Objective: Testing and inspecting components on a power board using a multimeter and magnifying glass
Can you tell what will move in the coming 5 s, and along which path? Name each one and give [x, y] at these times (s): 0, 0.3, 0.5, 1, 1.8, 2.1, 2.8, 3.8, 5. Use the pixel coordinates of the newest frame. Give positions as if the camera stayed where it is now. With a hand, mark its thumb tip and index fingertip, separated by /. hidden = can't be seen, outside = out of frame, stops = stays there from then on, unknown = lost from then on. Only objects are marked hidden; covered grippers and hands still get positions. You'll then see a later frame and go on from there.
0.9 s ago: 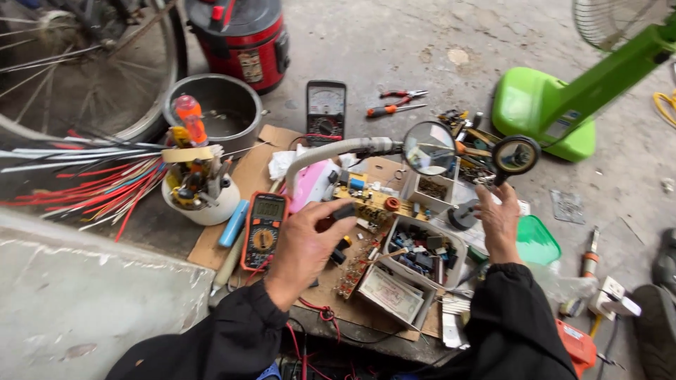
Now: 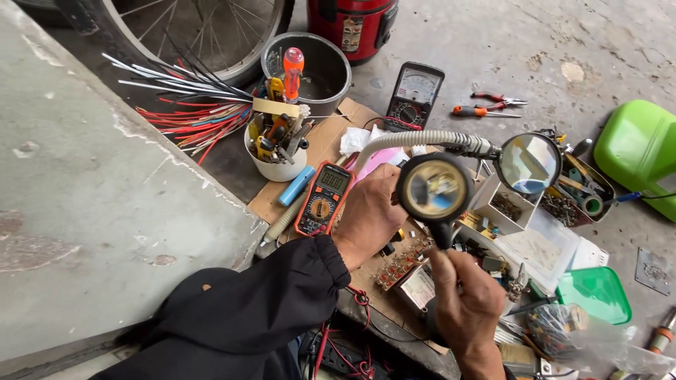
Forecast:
black-rimmed magnifying glass on a small stand: [434, 192] [425, 199] [427, 200] [429, 202] [440, 198] [441, 198] [441, 198] [440, 197] outside
left hand: [408, 196]/[404, 193] [417, 191]/[413, 192] [413, 200]/[414, 189] [415, 204]/[414, 191] [420, 214]/[421, 193] [420, 214]/[419, 195] [423, 212]/[417, 199] [422, 212]/[416, 197] [435, 212]/[433, 197]
right hand: [434, 257]/[430, 257] [423, 258]/[427, 270] [424, 259]/[430, 273] [425, 258]/[431, 270] [432, 256]/[435, 266] [432, 256]/[434, 267] [432, 256]/[436, 267] [432, 255]/[434, 263] [669, 266]/[642, 260]

